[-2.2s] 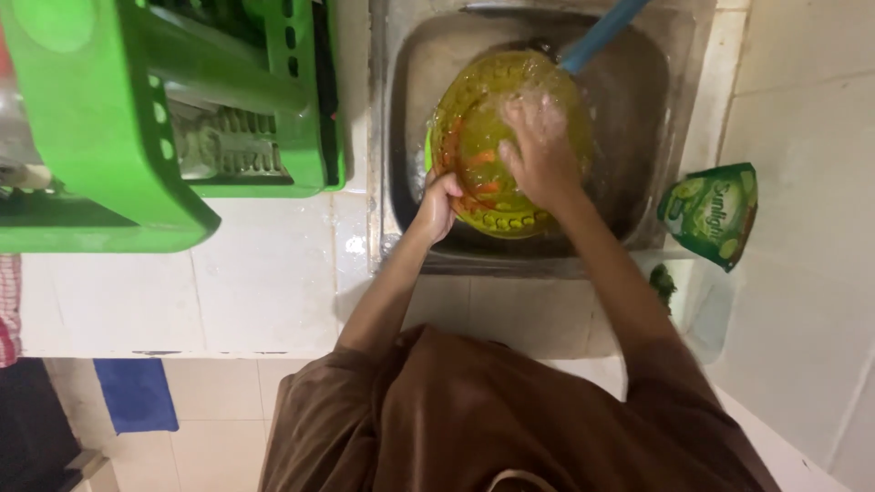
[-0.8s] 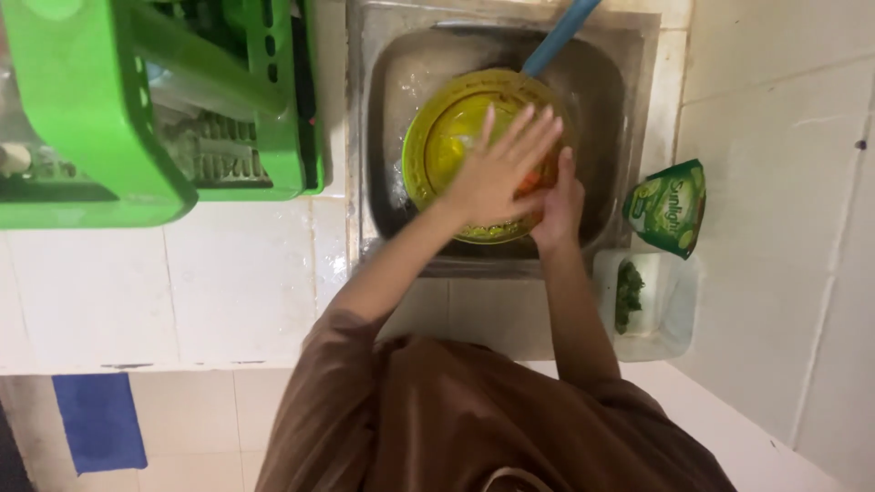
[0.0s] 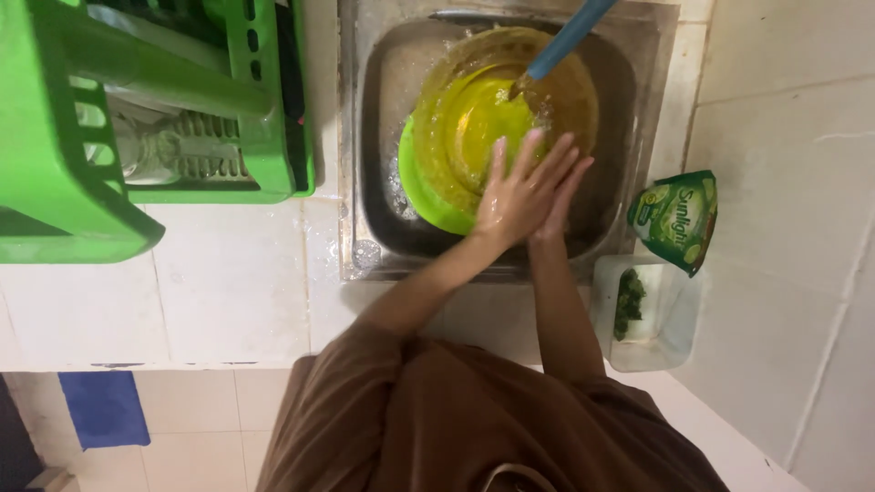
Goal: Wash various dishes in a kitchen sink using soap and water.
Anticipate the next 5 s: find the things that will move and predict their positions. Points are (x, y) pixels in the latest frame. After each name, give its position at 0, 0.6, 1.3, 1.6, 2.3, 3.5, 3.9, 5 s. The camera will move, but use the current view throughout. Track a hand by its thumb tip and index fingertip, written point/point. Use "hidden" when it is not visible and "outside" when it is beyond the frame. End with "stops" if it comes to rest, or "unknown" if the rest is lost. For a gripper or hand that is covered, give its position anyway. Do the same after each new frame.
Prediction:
amber glass plate: (506, 123) (502, 110) (517, 120) (520, 120) (521, 121) (519, 124) (497, 124) (522, 144)
left hand: (554, 186)/(568, 144) (431, 102)/(465, 120) (439, 118)/(479, 131) (443, 119)/(483, 132) (441, 116)/(483, 131) (442, 113)/(483, 127) (425, 117)/(461, 135) (516, 95)/(494, 40)
right hand: (591, 169)/(561, 144) (573, 83)/(571, 79) (502, 89)/(501, 49) (527, 83)/(534, 45) (522, 85)/(520, 67) (489, 94)/(502, 56) (482, 88)/(488, 49) (560, 204)/(581, 146)

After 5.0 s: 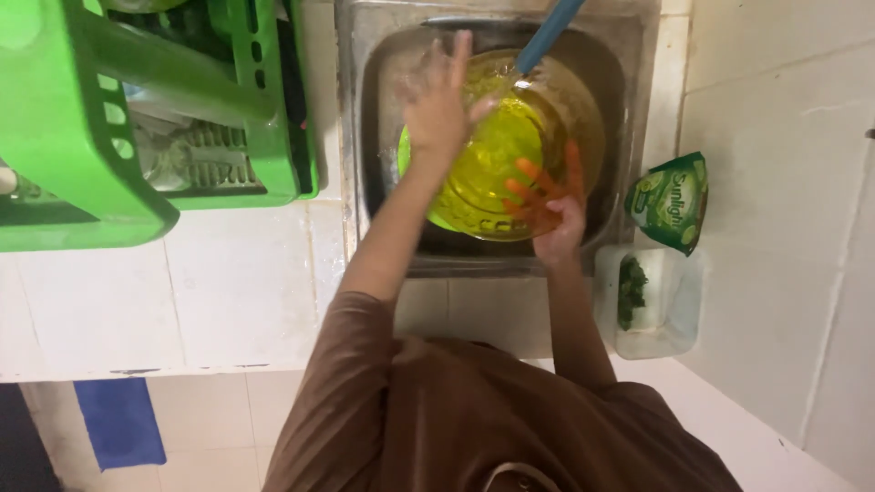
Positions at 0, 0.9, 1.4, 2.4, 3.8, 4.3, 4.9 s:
amber glass plate: (514, 144) (489, 134) (498, 143) (487, 134) (489, 152) (489, 176) (508, 104)
left hand: (505, 97)/(481, 47) (427, 173)/(436, 131) (435, 183)/(447, 151) (429, 176)/(433, 139) (432, 189)/(438, 153) (455, 222)/(486, 177) (473, 147)/(434, 107)
right hand: (554, 199)/(571, 142) (447, 156)/(458, 103) (461, 136)/(475, 94) (462, 147)/(466, 104) (464, 115)/(483, 78) (536, 145)/(497, 129) (574, 144)/(554, 132)

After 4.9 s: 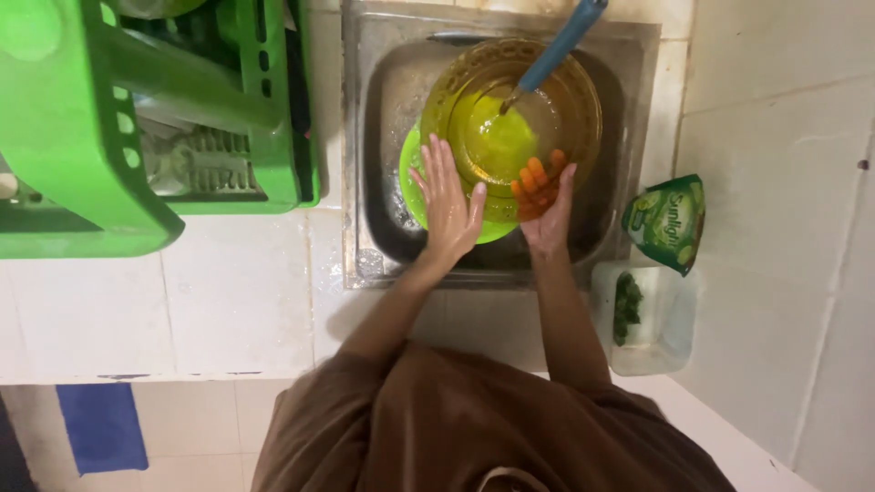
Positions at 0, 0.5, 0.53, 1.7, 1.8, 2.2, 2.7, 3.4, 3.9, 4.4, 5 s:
amber glass plate: (511, 128) (500, 133) (504, 128) (482, 156) (483, 152) (509, 148) (484, 151) (498, 149) (493, 159) (495, 162) (457, 155)
left hand: (477, 172)/(439, 130) (553, 201)/(558, 152) (545, 202)/(547, 152) (483, 251)/(491, 193) (521, 207)/(523, 153) (455, 122)/(421, 99) (409, 128)/(437, 123) (417, 137)/(446, 130) (414, 144)/(445, 137) (421, 146)/(444, 139) (418, 164)/(423, 138)
right hand: (575, 170)/(555, 157) (560, 177)/(552, 164) (565, 177)/(553, 165) (553, 192)/(528, 131) (551, 195)/(536, 134) (556, 203)/(570, 140) (518, 168)/(559, 121) (461, 174)/(463, 129) (472, 176)/(474, 135) (470, 135)/(496, 94) (434, 182)/(440, 135)

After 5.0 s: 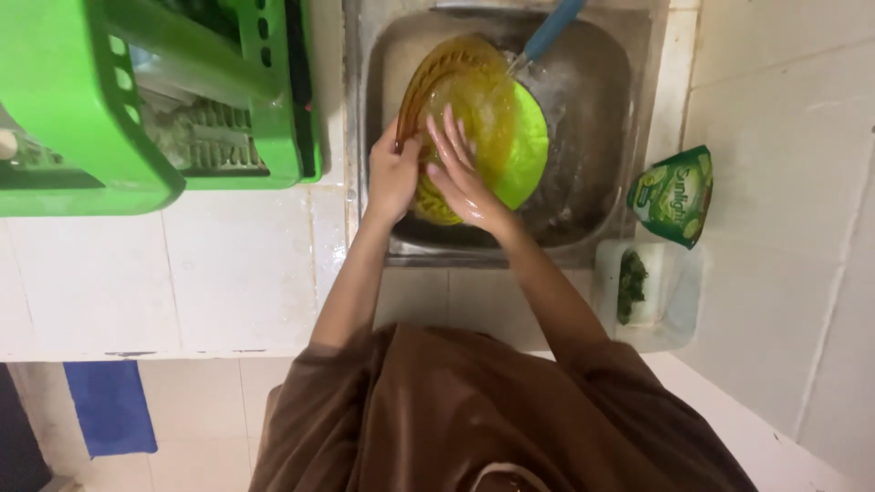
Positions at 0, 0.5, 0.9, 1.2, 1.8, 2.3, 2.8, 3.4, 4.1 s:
amber glass plate: (459, 128) (499, 135) (520, 103) (494, 127) (485, 102) (473, 152) (497, 139) (503, 125) (496, 137)
left hand: (419, 138)/(424, 111) (513, 225)/(540, 165) (484, 112)/(462, 65) (531, 101)/(532, 57) (421, 82)/(410, 82) (457, 178)/(442, 189) (533, 171)/(546, 129) (439, 121)/(455, 101) (440, 160)/(451, 117)
right hand: (436, 157)/(441, 109) (571, 134)/(538, 124) (596, 138)/(567, 137) (578, 144)/(545, 145) (565, 135)/(537, 136) (525, 82)/(494, 95) (570, 175)/(553, 116) (563, 157)/(575, 104) (464, 131)/(465, 86)

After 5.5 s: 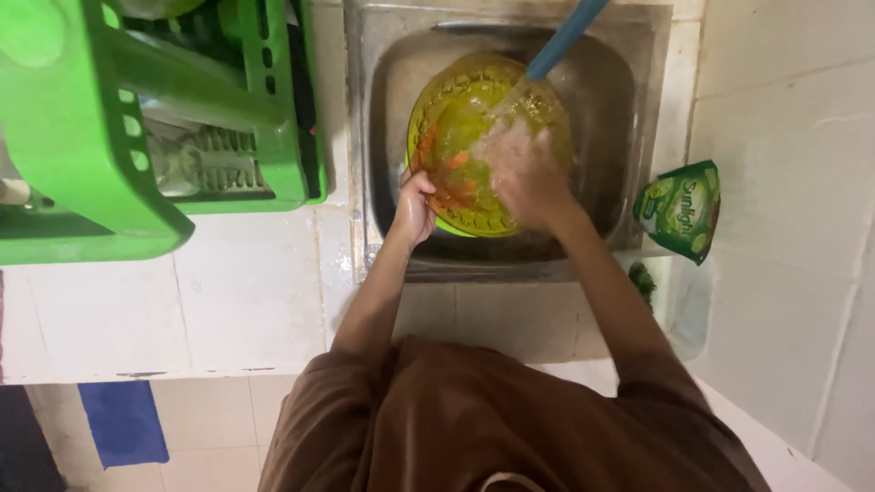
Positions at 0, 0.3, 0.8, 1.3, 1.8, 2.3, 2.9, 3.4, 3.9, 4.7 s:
amber glass plate: (489, 144) (499, 145) (514, 148) (469, 160) (501, 144) (486, 146) (498, 141) (491, 140) (474, 142) (453, 142)
left hand: (434, 183)/(439, 141) (446, 183)/(450, 146) (464, 161)/(457, 136) (380, 145)/(419, 123) (412, 135)/(454, 129) (428, 167)/(441, 144) (438, 177)/(456, 148) (429, 175)/(442, 141) (431, 172)/(436, 141) (397, 223)/(383, 162)
right hand: (486, 175)/(475, 136) (472, 170)/(462, 132) (568, 161)/(570, 145) (521, 182)/(518, 165) (553, 166)/(557, 148) (455, 167)/(469, 128) (478, 121)/(481, 83) (539, 157)/(571, 126) (517, 153)/(534, 139) (503, 187)/(487, 176)

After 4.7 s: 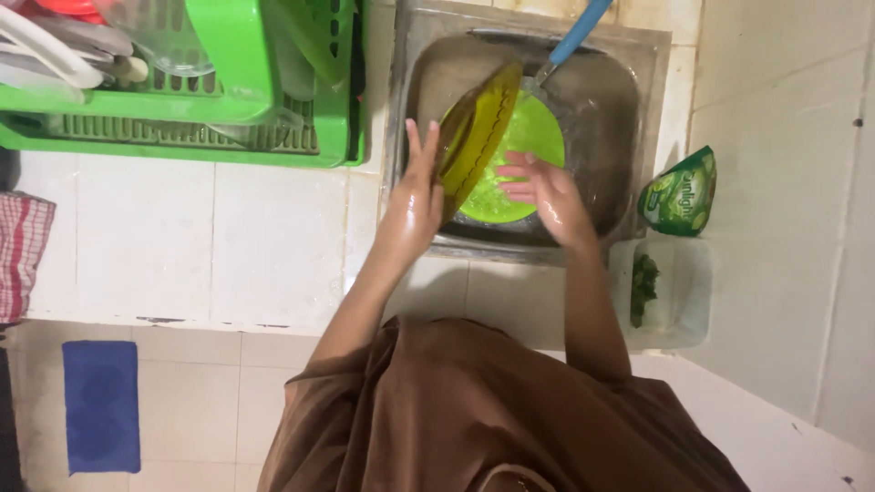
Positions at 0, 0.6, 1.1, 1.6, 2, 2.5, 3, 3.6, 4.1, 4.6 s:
amber glass plate: (477, 142) (512, 142) hidden hidden hidden hidden hidden hidden hidden hidden
left hand: (430, 183)/(427, 119) (478, 260)/(469, 197) (419, 236)/(434, 199) (423, 188)/(435, 176) (423, 184)/(435, 173) (402, 218)/(417, 204) (459, 204)/(444, 179) (436, 195)/(433, 187) (434, 196)/(432, 169) (450, 191)/(450, 176)
right hand: (526, 164)/(510, 161) (506, 180)/(508, 141) unknown

